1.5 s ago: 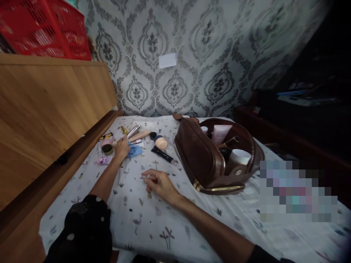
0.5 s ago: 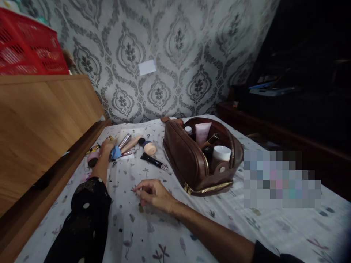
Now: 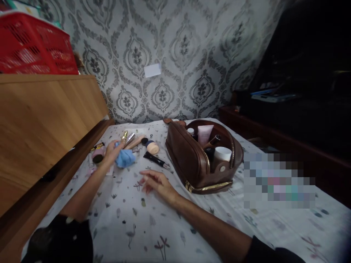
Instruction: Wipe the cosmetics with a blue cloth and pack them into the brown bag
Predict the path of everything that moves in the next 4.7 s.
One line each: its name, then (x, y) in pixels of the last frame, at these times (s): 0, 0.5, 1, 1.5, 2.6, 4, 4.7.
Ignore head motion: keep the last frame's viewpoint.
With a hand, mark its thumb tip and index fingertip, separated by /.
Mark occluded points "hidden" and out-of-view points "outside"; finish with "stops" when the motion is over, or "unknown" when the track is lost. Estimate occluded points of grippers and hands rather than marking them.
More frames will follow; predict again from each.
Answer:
blue cloth: (125, 158) (135, 185) (141, 195) (137, 191) (138, 191) (149, 198) (203, 211)
shiny gold lipstick: (124, 137) (149, 173) (147, 185) (143, 180) (144, 179) (158, 183) (236, 148)
left hand: (125, 142)/(124, 143) (136, 164)/(137, 163) (146, 172)/(143, 178) (139, 165)/(142, 172) (141, 169)/(143, 171) (144, 171)/(149, 181) (204, 187)/(218, 178)
right hand: (142, 176)/(139, 173) (144, 177)/(144, 172) (142, 189)/(144, 188) (143, 186)/(141, 178) (140, 185)/(144, 180) (161, 182)/(162, 180) (239, 151)/(235, 143)

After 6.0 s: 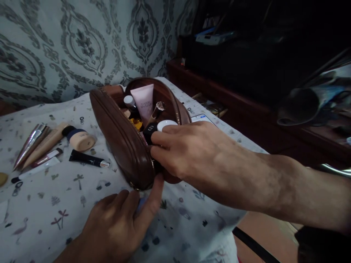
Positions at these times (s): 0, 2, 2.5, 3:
left hand: (135, 205)/(160, 179) (128, 191)/(144, 169) stops

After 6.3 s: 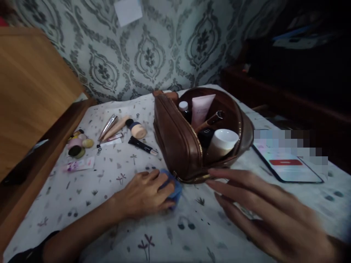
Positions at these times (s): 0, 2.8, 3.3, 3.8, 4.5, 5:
blue cloth: (172, 188) (66, 131) (90, 148) (120, 169) (127, 180) (124, 188)
gold and black cosmetic stick: (75, 135) (40, 139) (69, 159) (107, 186) (113, 188) (110, 216)
left hand: (175, 196)/(171, 182) (77, 136)/(72, 131) unknown
right hand: (221, 200)/(200, 189) (133, 182)/(136, 179) (119, 182)/(126, 167) (131, 168)/(136, 164) (129, 169)/(134, 167) (127, 185)/(133, 182)

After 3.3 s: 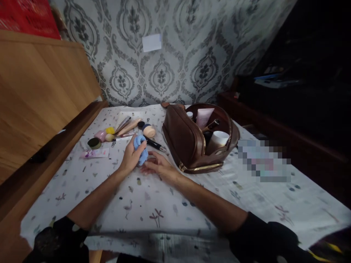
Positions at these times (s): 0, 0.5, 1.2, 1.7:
blue cloth: (112, 138) (136, 157) (146, 162) (143, 169)
gold and black cosmetic stick: (117, 134) (146, 153) (152, 152) (155, 164)
right hand: (141, 162)/(142, 155) (150, 153)/(151, 154) (151, 152)/(151, 154) (145, 167)/(148, 167)

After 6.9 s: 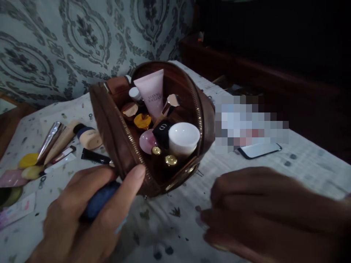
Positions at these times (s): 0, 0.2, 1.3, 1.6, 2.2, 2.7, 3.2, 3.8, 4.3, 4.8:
blue cloth: (101, 201) (105, 220) (77, 198) (74, 195) (17, 218) hidden hidden (39, 182) (71, 188) (43, 212)
small white tube with black cap: hidden hidden (35, 180) (35, 180) (35, 180) (35, 180) (35, 180) (48, 171) (79, 184) (84, 182)
left hand: (112, 193)/(134, 174) (114, 212)/(128, 189) (55, 181)/(64, 169) (54, 181)/(64, 172) outside (33, 184)/(42, 173) (37, 184)/(39, 172) (38, 185)/(44, 175) (73, 190)/(75, 184) (27, 191)/(40, 176)
right hand: (217, 239)/(221, 246) (159, 236)/(148, 243) (67, 226)/(80, 208) (55, 232)/(79, 210) (50, 237)/(76, 215) (55, 234)/(77, 217) (51, 240)/(75, 219) (50, 241)/(76, 220) (78, 209)/(85, 188) (91, 207)/(77, 198)

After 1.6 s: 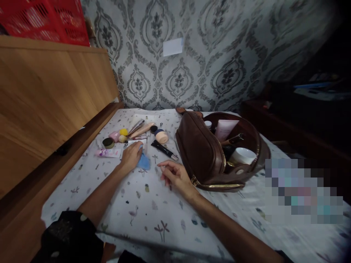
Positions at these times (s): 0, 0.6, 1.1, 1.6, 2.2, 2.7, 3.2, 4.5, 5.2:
blue cloth: (144, 161) (110, 155) hidden hidden (128, 144) (148, 156) (139, 158) (147, 161) (149, 160)
small white tube with black cap: (138, 142) (138, 142) (138, 142) (138, 142) (139, 141) (153, 156) stops
black tube with silver cap: (164, 150) (164, 150) (164, 150) (164, 150) (164, 150) (164, 150) (164, 150) (160, 152) (156, 152)
left hand: (141, 147)/(144, 146) (106, 143)/(104, 143) (127, 143)/(128, 140) (128, 144)/(128, 139) (128, 145)/(130, 142) (149, 157)/(149, 155) (143, 143)/(144, 141) (152, 154)/(149, 156) (151, 151)/(154, 152)
right hand: (158, 167)/(158, 167) (158, 166)/(157, 169) (159, 167)/(157, 170) (158, 168)/(156, 170) (157, 168)/(156, 171) (160, 166)/(159, 159) (161, 171)/(154, 162) (167, 169)/(160, 168) (161, 171)/(154, 162)

